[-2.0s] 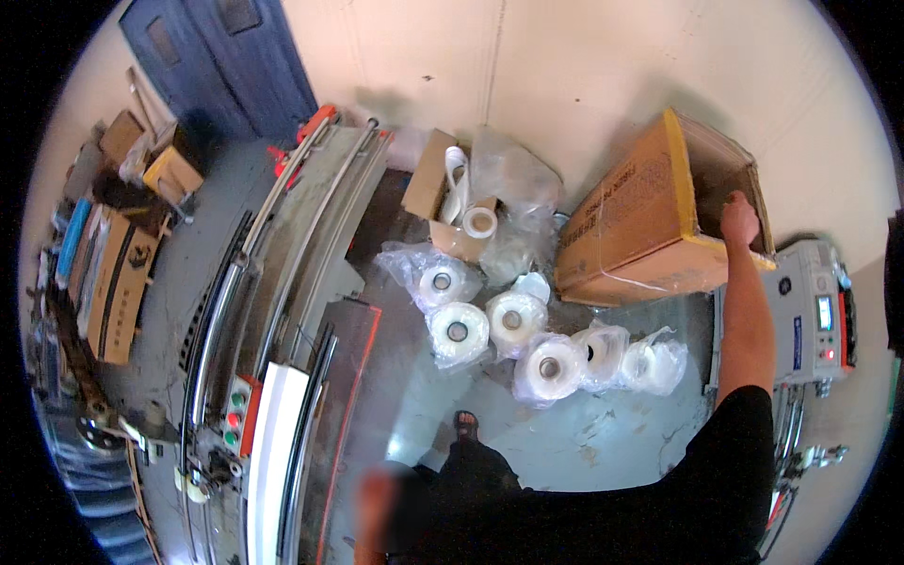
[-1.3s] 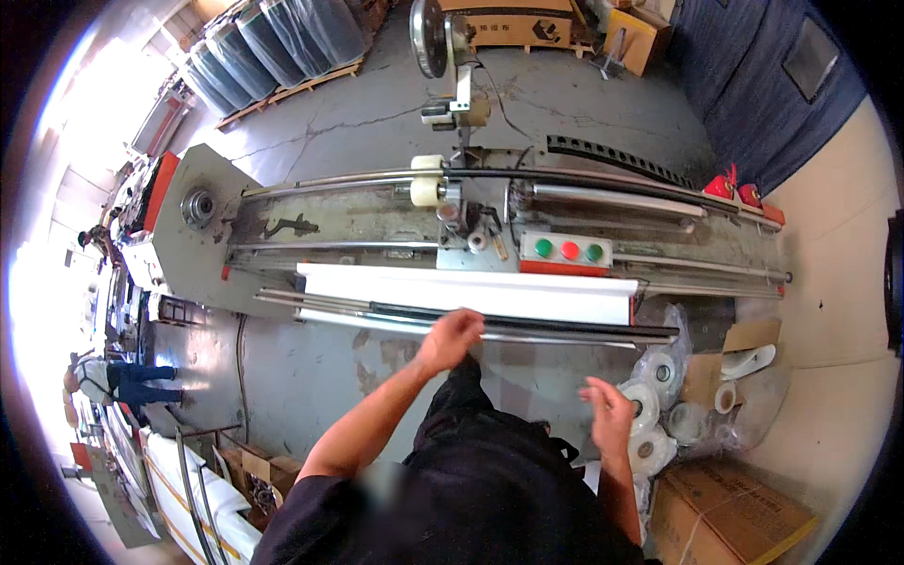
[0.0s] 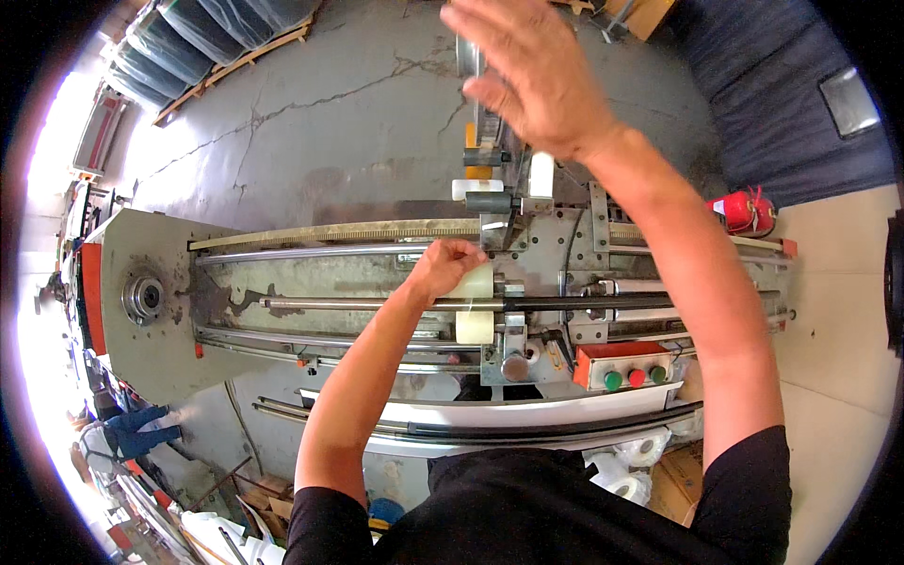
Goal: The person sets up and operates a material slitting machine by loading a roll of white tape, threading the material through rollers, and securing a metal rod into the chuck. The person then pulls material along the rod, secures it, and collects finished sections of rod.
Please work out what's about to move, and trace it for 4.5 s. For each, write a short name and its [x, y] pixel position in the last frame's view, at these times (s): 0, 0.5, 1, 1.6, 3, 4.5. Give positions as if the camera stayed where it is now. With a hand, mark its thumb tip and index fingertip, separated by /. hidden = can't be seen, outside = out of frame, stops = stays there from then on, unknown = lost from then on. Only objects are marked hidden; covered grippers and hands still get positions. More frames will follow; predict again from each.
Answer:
long metal rod with black wrapping: [520, 304] [520, 304] [523, 304] [521, 315] [512, 320] [520, 329]
strip of clear film tape: [477, 258] [475, 242] [445, 261] [452, 250] [487, 246] [496, 245]
left hand: [481, 256]/[480, 263] [469, 233]/[472, 236] [432, 273]/[432, 274] [440, 295]/[442, 292] [475, 336]/[472, 315] [475, 334]/[487, 280]
right hand: [474, 73]/[453, 12] [566, 163]/[563, 135] [524, 317]/[524, 295] [517, 329]/[520, 306] [524, 332]/[526, 310] [482, 340]/[500, 334]

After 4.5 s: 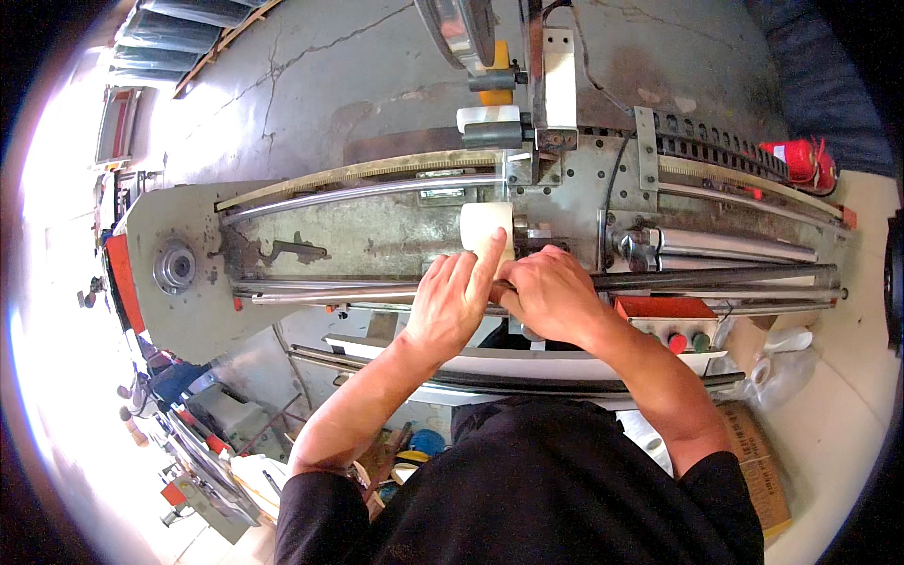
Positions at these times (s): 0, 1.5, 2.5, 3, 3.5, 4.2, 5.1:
long metal rod with black wrapping: [537, 287] [570, 247] [577, 242] [582, 242] [556, 241] [435, 247] [385, 239]
left hand: [487, 289]/[495, 230] [489, 282]/[495, 226] [504, 285]/[503, 224] [514, 277]/[517, 223] [496, 281]/[499, 222] [404, 271]/[397, 227] [294, 281]/[274, 237]
right hand: [494, 296]/[517, 288] [512, 334]/[517, 329] [693, 369]/[717, 346] [660, 371]/[672, 348] [552, 395]/[549, 379] [432, 391]/[427, 379] [449, 353]/[475, 314]

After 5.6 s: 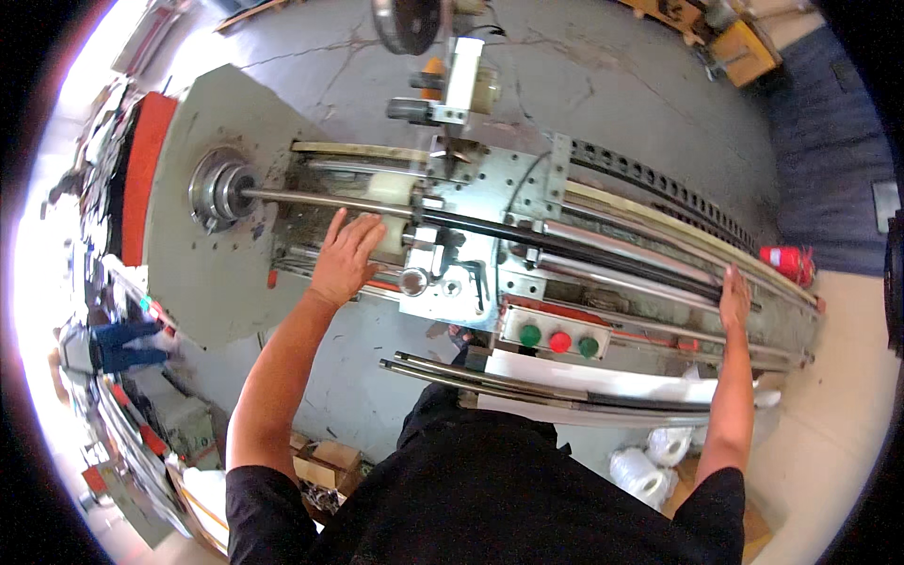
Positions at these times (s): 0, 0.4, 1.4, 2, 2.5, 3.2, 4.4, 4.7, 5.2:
long metal rod with black wrapping: [487, 227] [477, 225] [451, 213] [455, 217] [457, 219] [442, 218] [427, 216] [406, 217] [440, 208]
left hand: [371, 259]/[379, 217] [346, 214]/[343, 196] [347, 210]/[338, 200] [377, 216]/[369, 205] [298, 209]/[292, 197] [360, 219]/[352, 208] [372, 221]/[366, 211] [302, 217]/[298, 211] [417, 218]/[417, 215]
right hand: [728, 273]/[735, 264] [733, 279]/[741, 270] [680, 275]/[687, 252] [594, 262]/[602, 233] [634, 262]/[642, 242] [551, 254]/[567, 227] [509, 247]/[527, 219] [580, 259]/[591, 232] [585, 257]/[605, 232]

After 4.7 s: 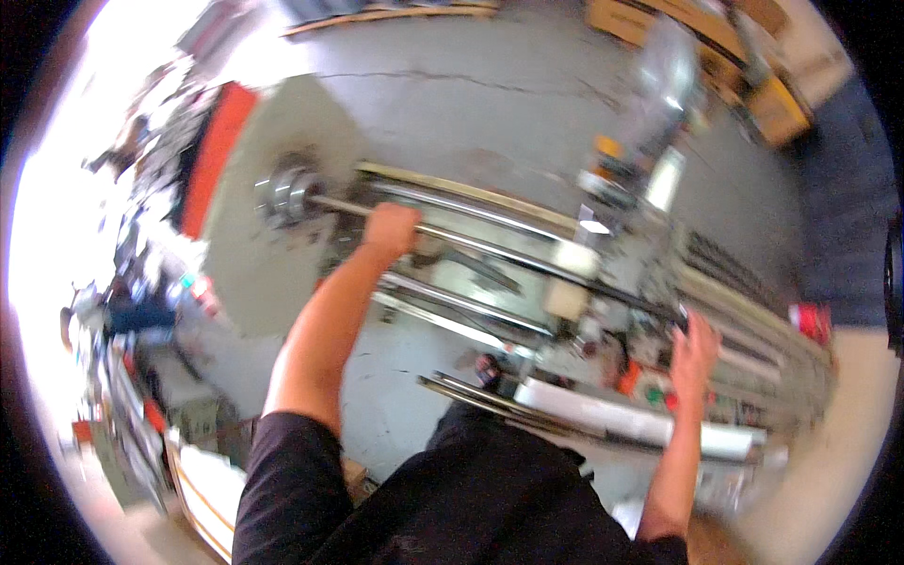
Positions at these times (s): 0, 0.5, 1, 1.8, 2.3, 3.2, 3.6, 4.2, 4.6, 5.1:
long metal rod with black wrapping: [551, 270] [576, 266] [563, 257] [629, 294] [621, 291] [619, 292] [619, 290] [617, 290] [603, 287] [588, 280]
left hand: [426, 238]/[421, 229] [547, 268]/[546, 264] [524, 260]/[523, 256] [606, 296]/[606, 286] [542, 273]/[537, 265] [633, 307]/[633, 296] [525, 265]/[517, 252] [556, 296]/[552, 265] [592, 296]/[581, 281] [430, 236]/[417, 223]
right hand: [681, 334]/[693, 313] [689, 334]/[703, 315] [664, 324]/[679, 303] [686, 335]/[705, 317] [683, 339]/[709, 320] [683, 340]/[709, 322] [684, 341]/[711, 322] stops

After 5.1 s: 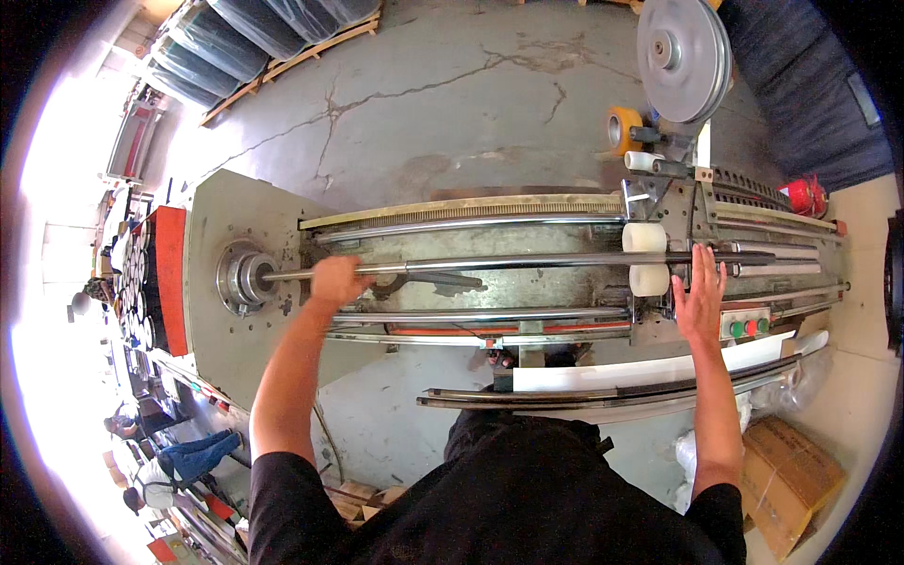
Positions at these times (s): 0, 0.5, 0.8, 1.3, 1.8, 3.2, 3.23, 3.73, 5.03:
long metal rod with black wrapping: [537, 260] [534, 257] [535, 259] [524, 258] [528, 257] [520, 260] stops
left hand: [375, 279]/[360, 271] [597, 279]/[587, 252] [486, 275]/[473, 263] [383, 282]/[370, 271] [606, 265]/[602, 252] [610, 276]/[596, 254] [602, 275]/[586, 256] [346, 281]/[335, 274] [356, 278]/[346, 271]

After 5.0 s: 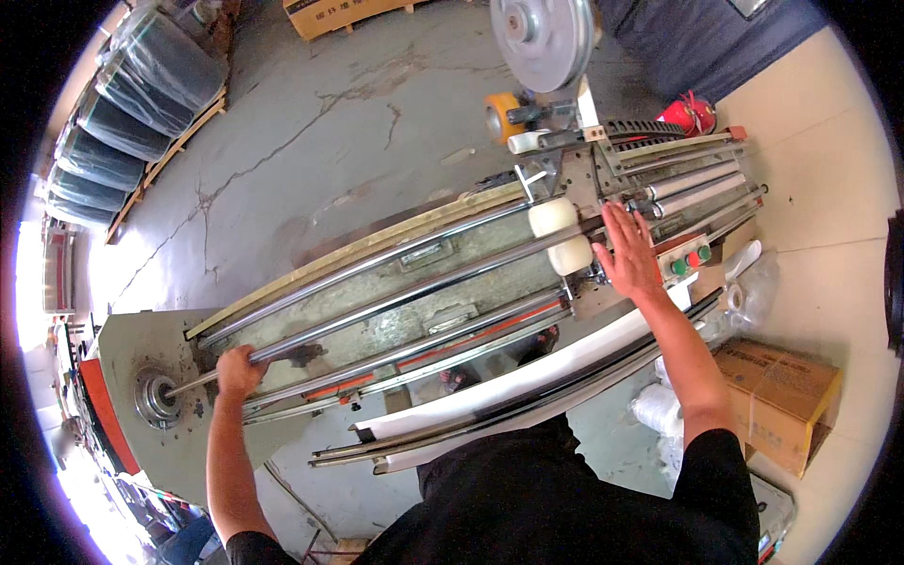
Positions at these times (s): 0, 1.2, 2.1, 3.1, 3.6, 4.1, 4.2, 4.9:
long metal rod with black wrapping: [424, 288] [418, 297] [422, 291] [432, 284] [440, 281] [436, 280] [434, 277] [456, 276]
small piece of white tape: [535, 178] [538, 176] [548, 175] hidden hidden [644, 290] [635, 284] [580, 248]
left hand: [272, 361]/[260, 357] [343, 339]/[323, 317] [539, 270]/[530, 243] [536, 274]/[526, 222] [552, 253]/[515, 197] [551, 235]/[517, 202] [554, 233]/[520, 203] [564, 230]/[547, 232]
right hand: [599, 245]/[608, 207] [524, 191]/[530, 198] [547, 176]/[548, 191] [617, 294]/[611, 284] [607, 281]/[601, 267] [631, 311]/[638, 291] [621, 306]/[628, 284] [567, 262]/[577, 253]

